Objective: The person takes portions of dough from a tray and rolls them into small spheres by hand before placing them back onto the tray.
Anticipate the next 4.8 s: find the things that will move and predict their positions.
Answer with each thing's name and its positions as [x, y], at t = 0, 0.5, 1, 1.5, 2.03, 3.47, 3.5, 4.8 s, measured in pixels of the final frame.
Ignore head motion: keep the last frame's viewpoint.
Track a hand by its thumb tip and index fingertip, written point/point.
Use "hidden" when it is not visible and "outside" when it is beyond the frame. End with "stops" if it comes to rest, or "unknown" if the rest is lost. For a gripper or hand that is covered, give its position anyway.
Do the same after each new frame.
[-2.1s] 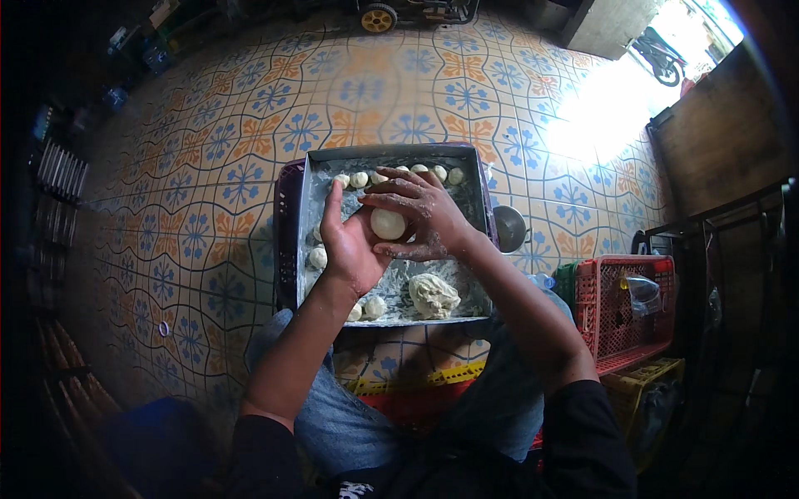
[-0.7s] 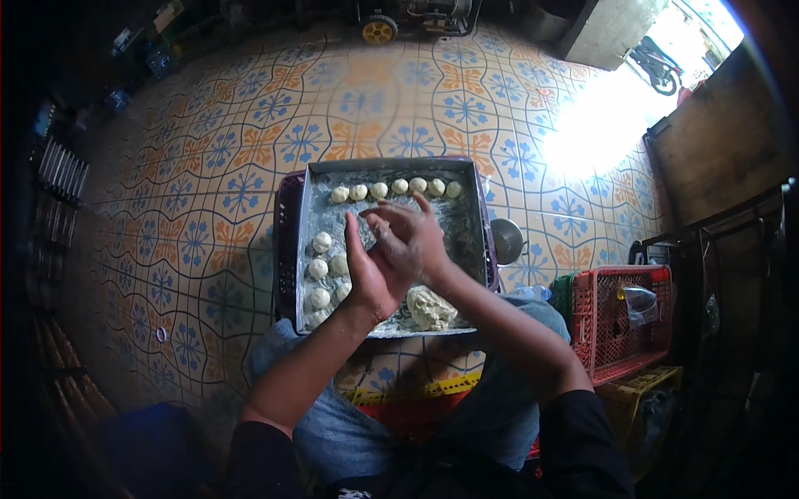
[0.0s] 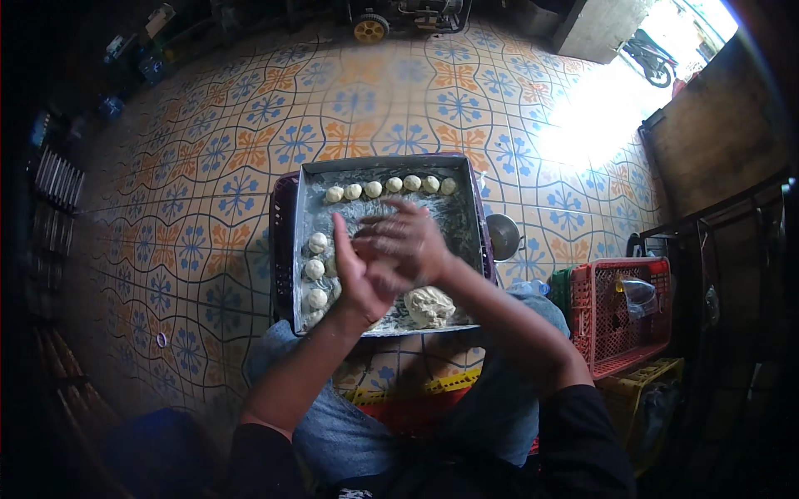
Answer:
left hand: [334, 217]/[404, 206] [333, 221]/[405, 210] [347, 222]/[412, 218] [335, 212]/[409, 203] [299, 215]/[375, 185] [331, 216]/[398, 204] [331, 217]/[396, 203] [354, 207]/[409, 202]
right hand: [370, 268]/[361, 233] [380, 237]/[368, 205] [373, 235]/[368, 202] [357, 277]/[350, 225] [343, 291]/[333, 239] [374, 234]/[368, 208] [373, 239]/[367, 212] [372, 255]/[363, 216]

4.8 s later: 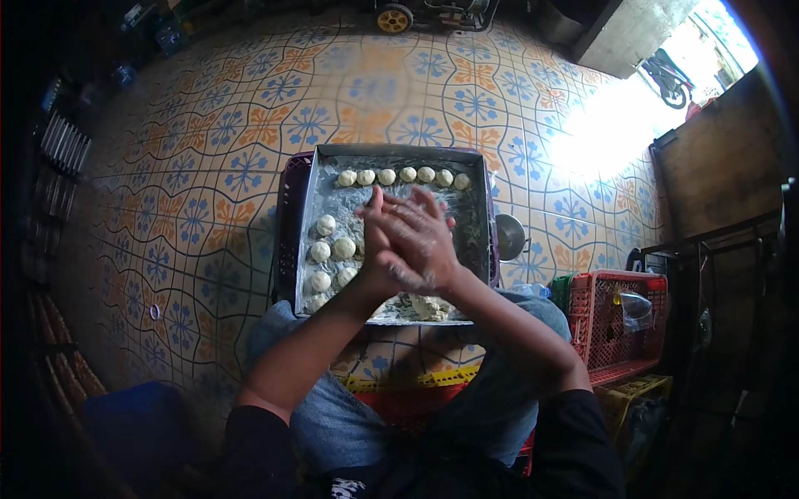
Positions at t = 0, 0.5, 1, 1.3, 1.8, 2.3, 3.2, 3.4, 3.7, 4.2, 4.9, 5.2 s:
smooth pale dough ball: hidden hidden [365, 179] [348, 225] [352, 221] [355, 223] [346, 225] stops
small lumpy dough piece: [427, 218] [427, 218] [427, 218] [427, 218] [427, 218] [427, 218] [413, 212] [409, 210] [382, 215] [386, 213] [397, 203] [338, 167]
small pale dough portion: [462, 181] [462, 181] [462, 181] [462, 181] [462, 181] [462, 181] [462, 181] [462, 181] [462, 181] [465, 183] [422, 211] [441, 210]
left hand: [371, 192]/[426, 192] [458, 264]/[460, 248] [485, 318]/[484, 303] [482, 309]/[478, 292] [483, 313]/[482, 300] [483, 315]/[484, 298] [399, 183]/[396, 173] [406, 192]/[413, 195] [387, 186]/[379, 210] [389, 183]/[394, 201] [401, 193]/[397, 204] [341, 154]/[343, 165]
right hand: [386, 241]/[380, 201] [400, 234]/[394, 225] [355, 184]/[359, 168] [356, 222]/[356, 202] [351, 231]/[347, 214] [356, 228]/[353, 214] [418, 219]/[419, 194] [425, 205]/[438, 156] [462, 202]/[471, 178] [465, 177]/[467, 183] [417, 221]/[425, 213] [438, 218]/[440, 221]

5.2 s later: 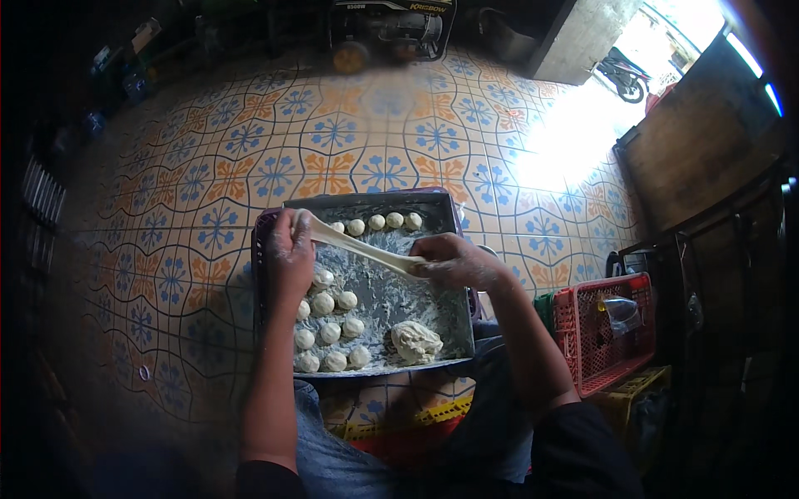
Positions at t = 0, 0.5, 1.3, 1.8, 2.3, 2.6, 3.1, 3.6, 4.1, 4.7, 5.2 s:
small lumpy dough piece: [307, 225] [271, 220] [395, 273] [362, 273] [348, 272] [342, 271] hidden hidden hidden [359, 278] [343, 274]
small pale dough portion: [415, 266] [477, 209] [426, 224] [474, 209] [443, 225] [436, 228] [429, 239] [429, 239] [429, 239] [429, 234] [412, 228]
left hand: [309, 215]/[312, 225] [254, 207]/[260, 202] [400, 279]/[394, 278] [359, 267]/[367, 280] [345, 250]/[345, 248] [343, 241]/[348, 255] [384, 259]/[384, 234] [394, 276]/[397, 245] [346, 285]/[402, 256] [353, 252]/[363, 250] [336, 239]/[349, 240]
right hand: [413, 271]/[415, 272] [478, 202]/[469, 201] [412, 232]/[415, 222] [450, 213]/[461, 203] [435, 230]/[442, 219] [432, 225]/[443, 196] [395, 255]/[353, 261] [399, 247]/[388, 221] [357, 309]/[345, 261] [434, 240]/[430, 216] [411, 230]/[410, 224]

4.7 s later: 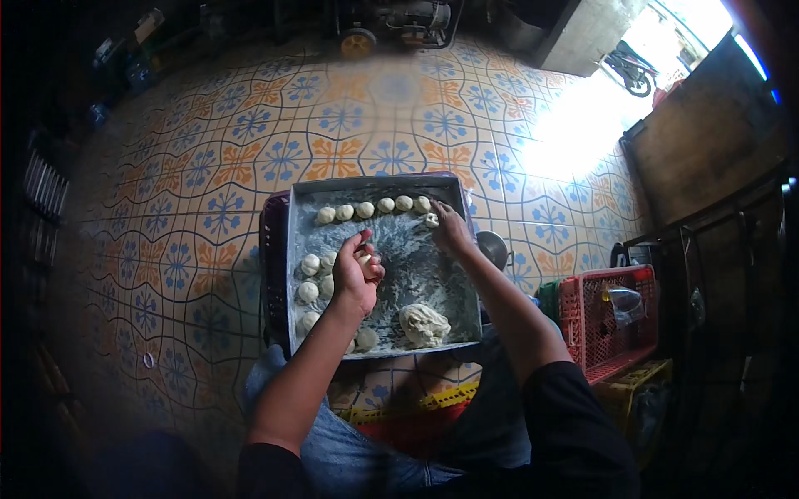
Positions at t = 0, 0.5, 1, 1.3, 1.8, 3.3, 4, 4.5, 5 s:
small lumpy dough piece: [365, 262] [350, 257] [374, 256] [372, 256] [256, 229] hidden hidden hidden hidden
small pale dough portion: [432, 220] [416, 213] [388, 252] [393, 255] [449, 209] [440, 226] stops
left hand: [358, 236]/[368, 234] [342, 223]/[354, 224] [381, 258]/[384, 243] [368, 252]/[365, 248] [227, 214]/[243, 213] [387, 264]/[410, 232] [322, 249]/[393, 234] [374, 264]/[398, 249] [346, 255]/[391, 243]
right hand: [437, 226]/[433, 202] [415, 215]/[414, 209] [395, 243]/[388, 249] [387, 251]/[390, 254] [447, 208]/[446, 205] [407, 239]/[412, 197] [345, 304]/[344, 265] [366, 291]/[354, 256] [348, 262]/[357, 229]

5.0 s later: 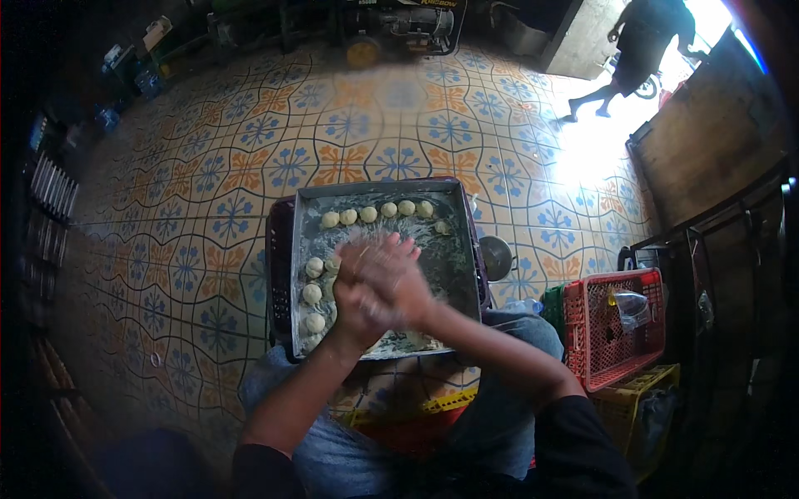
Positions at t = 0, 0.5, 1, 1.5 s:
left hand: [350, 253]/[394, 243] [325, 243]/[377, 232] [335, 239]/[390, 233] [338, 247]/[380, 236]
right hand: [352, 260]/[361, 229] [353, 299]/[338, 263] [346, 323]/[324, 274] [346, 267]/[345, 228]

